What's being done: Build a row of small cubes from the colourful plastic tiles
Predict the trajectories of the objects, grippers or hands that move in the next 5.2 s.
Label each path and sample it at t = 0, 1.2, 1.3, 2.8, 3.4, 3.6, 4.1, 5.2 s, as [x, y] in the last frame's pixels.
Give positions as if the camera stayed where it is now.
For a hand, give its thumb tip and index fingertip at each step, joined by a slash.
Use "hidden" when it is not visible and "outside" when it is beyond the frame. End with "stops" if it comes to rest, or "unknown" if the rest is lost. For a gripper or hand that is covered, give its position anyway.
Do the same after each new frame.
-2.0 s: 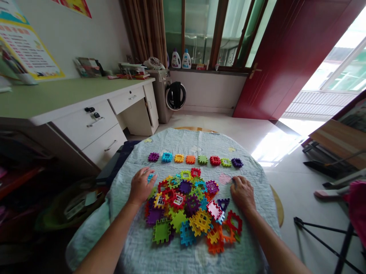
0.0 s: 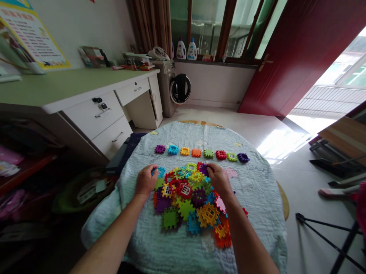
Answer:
dark indigo square tile: [205, 170] [226, 166] [229, 165] [243, 155] stops
left hand: [156, 170]/[158, 169] [156, 171]/[158, 169] [156, 171]/[158, 169] [156, 171]/[157, 170] [154, 171]/[156, 168] [153, 171]/[156, 168] [156, 176]/[156, 167] [155, 175]/[161, 176]
right hand: [207, 169]/[204, 168] [223, 173]/[222, 163] [225, 171]/[225, 166] [247, 159]/[243, 148] [238, 179]/[235, 175] stops

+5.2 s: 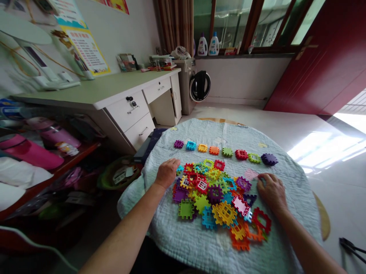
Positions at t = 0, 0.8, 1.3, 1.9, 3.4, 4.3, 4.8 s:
solid green square tile: [186, 209] [186, 209] [186, 209] [186, 209] [189, 209] [192, 183] [192, 183]
light blue frame tile: [180, 169] [180, 164] [186, 162] stops
left hand: [174, 167]/[179, 169] [174, 167]/[179, 163] [197, 174]/[197, 163] [206, 180]/[207, 166] [187, 220]/[194, 210] [179, 169]/[182, 160] [178, 163]/[183, 156]

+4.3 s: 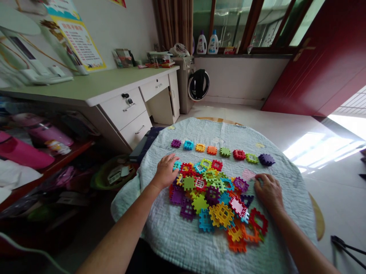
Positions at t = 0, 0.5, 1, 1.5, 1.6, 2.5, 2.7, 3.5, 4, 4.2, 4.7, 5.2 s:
solid green square tile: [189, 183] [189, 183] [188, 184] [193, 178] [200, 173] [210, 174] [211, 176] [210, 178] [217, 170] [227, 153] [226, 150] [226, 150]
left hand: [176, 169]/[180, 160] [175, 163]/[180, 155] [187, 176]/[188, 166] [195, 187]/[197, 174] [202, 180]/[202, 169] [211, 183]/[212, 166] [212, 185]/[214, 163] [211, 186]/[211, 164] [200, 173]/[201, 161] [181, 158]/[179, 151] [171, 158]/[171, 156] [171, 158]/[172, 156]
right hand: [257, 181]/[255, 178] [257, 181]/[255, 178] [257, 181]/[255, 178] [257, 181]/[255, 178] [257, 181]/[255, 178] [257, 180]/[255, 177] [228, 182]/[225, 166] [216, 188]/[210, 176] [219, 177]/[216, 166] [228, 160]/[227, 152] [227, 156]/[226, 148] [232, 151]/[232, 144]

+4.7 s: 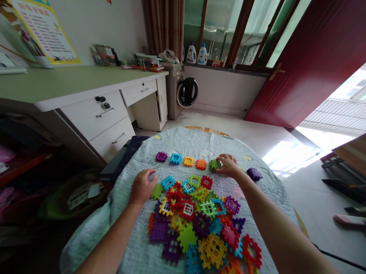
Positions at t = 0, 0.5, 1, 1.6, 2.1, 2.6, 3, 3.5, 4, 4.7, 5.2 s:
light blue tile with white window: [188, 187] [188, 187] [188, 187] [188, 187] [188, 187] [188, 187] [188, 187] [188, 187] [190, 185] [170, 179] [170, 179]
left hand: [155, 176]/[155, 173] [154, 176]/[155, 174] [153, 177]/[156, 176] [154, 177]/[156, 176] [182, 185]/[182, 178] [184, 193]/[188, 183] [193, 194]/[188, 185] [185, 196]/[188, 183] [186, 193]/[190, 181] [171, 186]/[166, 178] [171, 190]/[167, 177]
right hand: [217, 170]/[215, 161] [222, 167]/[223, 159] [240, 193]/[241, 190] stops

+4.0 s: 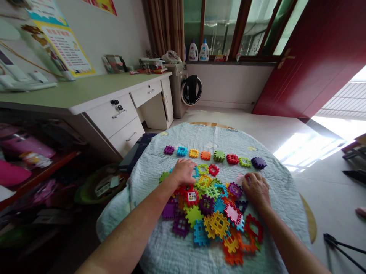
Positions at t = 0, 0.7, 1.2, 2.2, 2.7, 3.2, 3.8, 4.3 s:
light blue frame tile: [176, 170] [177, 170] [177, 170] [183, 150] stops
light blue tile with white window: [195, 172] [177, 168] [177, 168] [183, 148] stops
left hand: [192, 179]/[195, 169] [178, 174]/[173, 168] [178, 178]/[175, 167] [178, 153]/[184, 146] [179, 155]/[184, 148] [179, 155]/[185, 148] [181, 156]/[187, 141] [171, 170]/[170, 167]

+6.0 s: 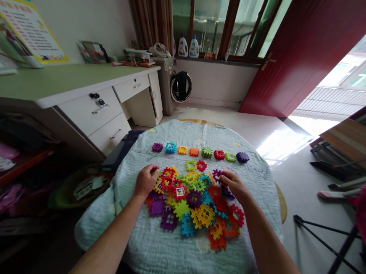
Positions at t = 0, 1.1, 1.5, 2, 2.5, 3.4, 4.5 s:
purple window tile: [217, 175] [205, 182] [192, 196] [192, 197] [192, 189] [195, 186] [155, 148]
dark purple window tile: [194, 199] [194, 199] [192, 199] [192, 200] [192, 191] [195, 189] [155, 150]
left hand: [157, 170]/[159, 170] [157, 171]/[159, 170] [156, 171]/[159, 170] [157, 171]/[159, 170] [176, 185]/[180, 174] [196, 198]/[195, 184] [154, 157]/[155, 150]
right hand: [219, 176]/[221, 182] [206, 191]/[201, 176] [195, 205]/[190, 191] [197, 205]/[188, 190] [194, 198]/[192, 177] [202, 194]/[194, 177] [228, 175]/[229, 172]

